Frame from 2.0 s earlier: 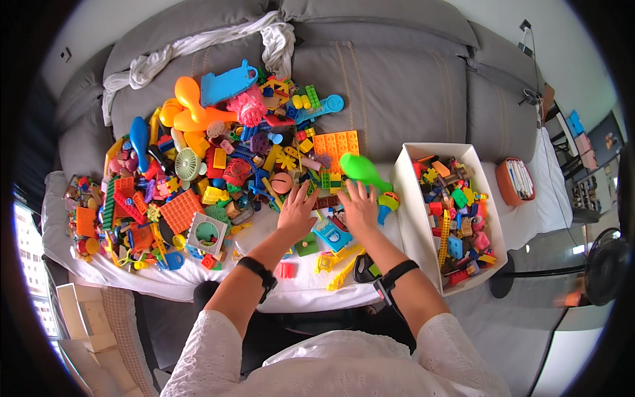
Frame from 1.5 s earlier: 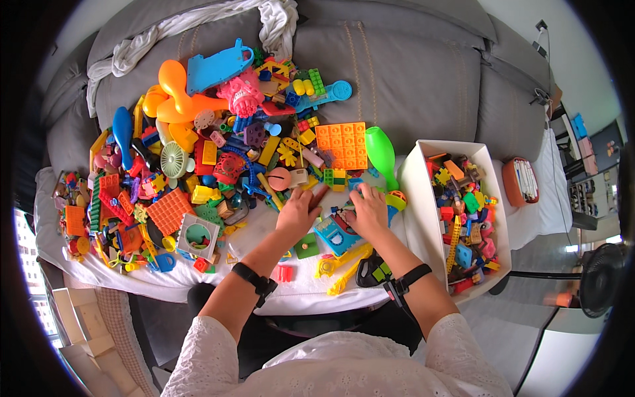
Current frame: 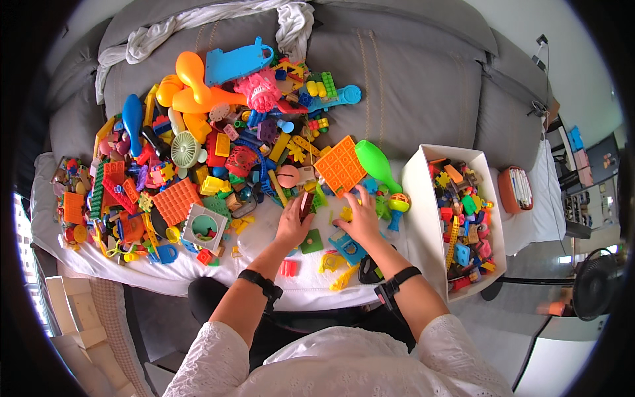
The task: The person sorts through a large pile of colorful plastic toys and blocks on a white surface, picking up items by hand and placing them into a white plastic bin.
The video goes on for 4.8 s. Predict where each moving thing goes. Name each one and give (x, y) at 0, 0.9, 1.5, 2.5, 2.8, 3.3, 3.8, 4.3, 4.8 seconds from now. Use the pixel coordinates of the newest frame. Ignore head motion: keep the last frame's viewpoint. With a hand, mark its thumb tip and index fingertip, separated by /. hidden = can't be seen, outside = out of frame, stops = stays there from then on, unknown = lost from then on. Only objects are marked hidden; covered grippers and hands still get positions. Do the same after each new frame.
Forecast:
blue toy house panel: (348, 247) (348, 247) (348, 247) hidden hidden (363, 254) (354, 245) (371, 221) (391, 211)
long brown block: (306, 205) (309, 204) (309, 203) (444, 183) (443, 173) hidden hidden hidden hidden
green and yellow block piece: hidden (338, 210) (334, 218) (481, 212) (478, 200) hidden hidden hidden hidden
yellow toy tongs: (338, 269) (338, 269) (338, 269) (338, 269) (338, 269) (338, 269) (338, 269) (322, 244) (331, 238)
left hand: (312, 214)/(303, 194) (316, 215)/(307, 192) (313, 215)/(307, 191) (446, 184)/(435, 165) (434, 194)/(431, 166) (339, 243)/(338, 220) (330, 265)/(334, 231) (304, 241)/(309, 228) (324, 230)/(315, 220)
right hand: (340, 217)/(345, 197) (341, 215)/(340, 201) (333, 230)/(331, 211) (489, 200)/(486, 199) (485, 209)/(482, 203) (355, 244)/(367, 218) (347, 254)/(347, 223) (361, 231)/(357, 211) (361, 226)/(354, 210)

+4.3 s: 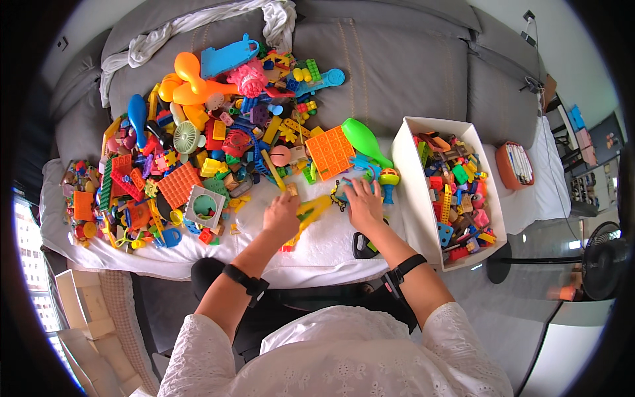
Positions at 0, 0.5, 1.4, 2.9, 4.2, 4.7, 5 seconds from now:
yellow toy tongs: (309, 215) (315, 210) (312, 242) stops
left hand: (296, 219)/(300, 206) (314, 208)/(305, 198) (320, 177)/(305, 160) (317, 194)/(307, 177) (406, 194)/(414, 169) (286, 219)/(279, 194) (294, 236)/(290, 209)
right hand: (351, 206)/(345, 186) (351, 202)/(343, 187) (332, 211)/(325, 194) (330, 196)/(331, 183) (431, 194)/(436, 180) (298, 213)/(295, 185) (300, 207)/(287, 184)

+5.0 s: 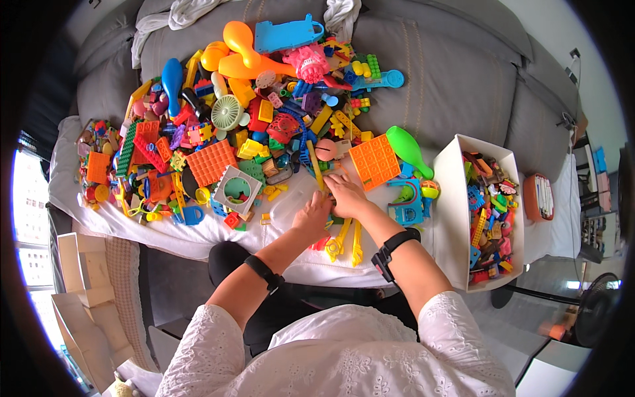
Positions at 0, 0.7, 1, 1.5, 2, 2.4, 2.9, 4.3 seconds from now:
blue round toy with yellow loops: hidden hidden hidden (314, 206) (307, 203) (310, 197) (421, 191) (504, 217)
long yellow stick: (315, 165) (315, 165) (315, 165) (315, 165) (315, 165) (315, 165) (315, 165) (309, 177)
left hand: (327, 232)/(327, 204) (322, 228)/(328, 205) (315, 223)/(322, 202) (321, 217)/(321, 195) (321, 208)/(314, 192) (310, 188)/(312, 185) (424, 188)/(421, 177) (308, 216)/(313, 195)
right hand: (337, 203)/(328, 177) (336, 184)/(331, 167) (328, 190)/(325, 180) (334, 193)/(332, 187) (332, 189)/(332, 184) (334, 187)/(336, 188) (447, 199)/(446, 193) (320, 191)/(317, 169)

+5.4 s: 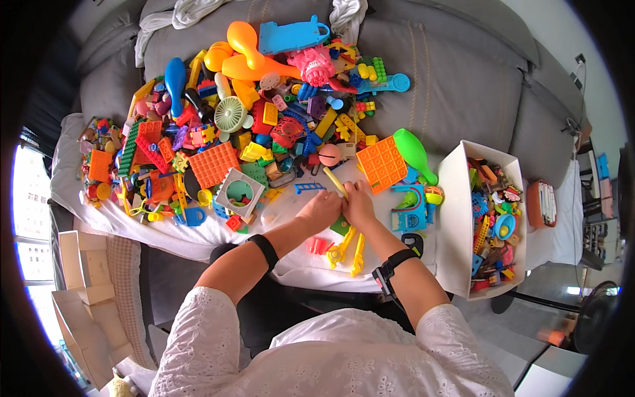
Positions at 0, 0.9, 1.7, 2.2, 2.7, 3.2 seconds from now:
white plastic bin: (485, 218) (485, 218) (485, 218) (485, 218) (487, 223) (509, 223)
long yellow stick: (335, 183) (370, 179) (523, 250) stops
small blue ladder piece: (310, 187) hidden (491, 215) (471, 223) (456, 228) (456, 228)
left hand: (330, 212)/(332, 208) (345, 187)/(344, 181) (473, 228)/(484, 200) (471, 234)/(484, 211) (448, 242)/(438, 203) (487, 239)/(477, 201)
right hand: (344, 199)/(347, 189) (357, 194)/(355, 186) (483, 257)/(499, 240) (477, 225)/(494, 214) (468, 285)/(477, 284) (501, 267)/(501, 273)

